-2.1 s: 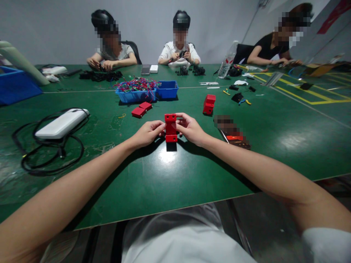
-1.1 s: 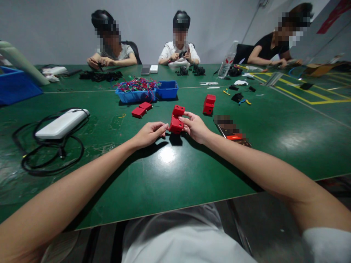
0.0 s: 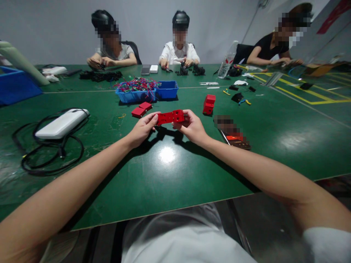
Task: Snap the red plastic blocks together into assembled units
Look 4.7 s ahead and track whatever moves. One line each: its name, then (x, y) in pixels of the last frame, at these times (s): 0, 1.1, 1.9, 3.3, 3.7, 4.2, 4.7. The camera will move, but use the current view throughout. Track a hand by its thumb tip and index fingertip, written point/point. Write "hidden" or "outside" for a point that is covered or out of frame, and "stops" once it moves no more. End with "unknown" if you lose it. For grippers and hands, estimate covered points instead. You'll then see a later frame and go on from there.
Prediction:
red U-shaped plastic housing: (171, 117) (167, 123) (167, 118) (163, 129) (165, 129) (168, 128) (169, 126)
left hand: (160, 115)/(163, 114) (169, 132)/(163, 113) (165, 124)/(159, 109) (163, 130)/(161, 117) (162, 129)/(163, 121) (168, 130)/(169, 131) (167, 127)/(166, 135)
right hand: (171, 125)/(177, 116) (172, 132)/(170, 119) (171, 130)/(174, 116) (173, 137)/(165, 129) (171, 140)/(166, 126) (167, 133)/(167, 118) (171, 126)/(169, 128)

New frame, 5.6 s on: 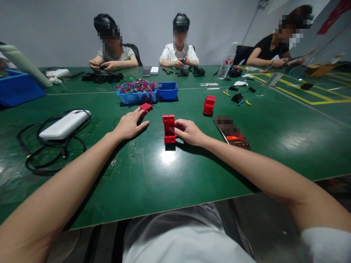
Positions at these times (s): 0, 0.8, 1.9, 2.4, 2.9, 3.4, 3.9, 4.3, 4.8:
red U-shaped plastic housing: (169, 129) (168, 128) (164, 125) stops
flat red plastic block: (142, 113) (176, 126) (178, 121) (179, 122) (181, 119) stops
left hand: (148, 122)/(145, 111) (165, 142)/(166, 110) (171, 139)/(161, 112) stops
right hand: (170, 129)/(170, 131) (170, 130)/(170, 129) (173, 123)/(175, 116) (176, 116)/(178, 113) (175, 115)/(179, 118) (179, 111)/(179, 110) (178, 125)/(181, 116) (176, 129)/(177, 119) (174, 126)/(178, 117)

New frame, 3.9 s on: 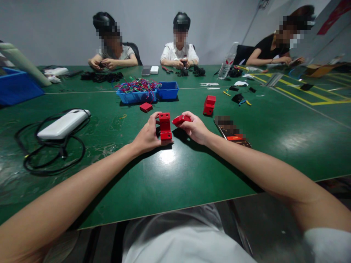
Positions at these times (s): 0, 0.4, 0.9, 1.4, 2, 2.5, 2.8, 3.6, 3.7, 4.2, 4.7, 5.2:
flat red plastic block: (180, 120) (180, 122) (182, 121) (179, 122) (180, 122) (180, 126) (181, 121) (182, 121) (182, 121) (182, 123) (178, 129) (181, 124)
right hand: (180, 127)/(183, 117) (177, 130)/(178, 121) (175, 128)/(180, 119) (177, 128)/(178, 117) (174, 128)/(177, 111) (174, 131)/(176, 124) (176, 128)/(177, 120) (173, 126)/(173, 121) (173, 128)/(173, 121) (172, 128)/(172, 118) (172, 128)/(175, 121) (175, 119)/(181, 118)

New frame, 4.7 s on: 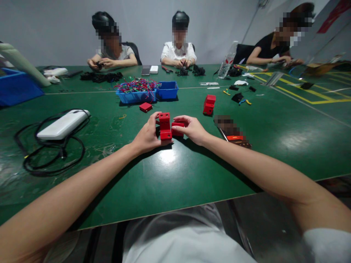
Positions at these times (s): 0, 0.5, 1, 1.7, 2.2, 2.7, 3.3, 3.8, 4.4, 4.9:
flat red plastic block: (178, 129) (180, 124) (181, 120) (182, 122) (179, 123) (176, 124) (172, 127) stops
right hand: (172, 128)/(174, 120) (175, 119)/(180, 118) (172, 123)/(174, 122) (172, 125)/(172, 122) (173, 122)/(174, 113) (171, 125)/(177, 110) (170, 130)/(171, 120) (170, 131)/(171, 119) (168, 131)/(172, 117) (168, 129)/(174, 117)

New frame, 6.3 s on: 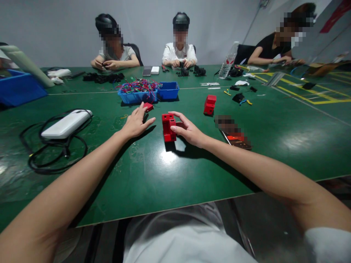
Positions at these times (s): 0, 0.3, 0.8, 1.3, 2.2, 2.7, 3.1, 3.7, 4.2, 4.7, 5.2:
red U-shaped plastic housing: (167, 128) (165, 132) (166, 126) (165, 127) (162, 123) stops
flat red plastic block: (172, 128) (171, 132) (171, 126) (169, 128) (167, 123) stops
flat red plastic block: (148, 107) (145, 110) (151, 118) (161, 119) (179, 121) (176, 121) (175, 119) (176, 119) (177, 122) (178, 118) (177, 119)
right hand: (170, 128)/(168, 114) (167, 132)/(166, 119) (169, 128)/(167, 113) (168, 132)/(166, 112) (174, 118)/(177, 111) (175, 115)/(175, 115) (175, 117)/(180, 118) (175, 125)/(182, 118) (176, 122)/(183, 116) (175, 123)/(177, 115) (174, 127)/(177, 118)

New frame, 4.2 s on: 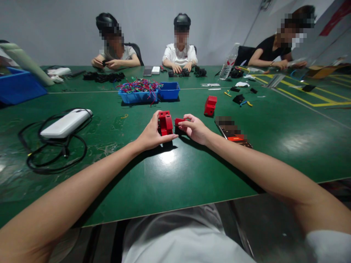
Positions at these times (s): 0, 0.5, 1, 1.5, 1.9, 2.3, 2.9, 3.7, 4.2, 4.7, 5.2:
right hand: (179, 124)/(185, 118) (177, 124)/(179, 117) (176, 129)/(179, 120) (175, 127)/(180, 120) (177, 126)/(177, 118) (178, 127)/(177, 118) (176, 124)/(179, 116) (183, 129)/(183, 119) (182, 126)/(184, 118) (176, 121)/(178, 119) (174, 126)/(174, 120)

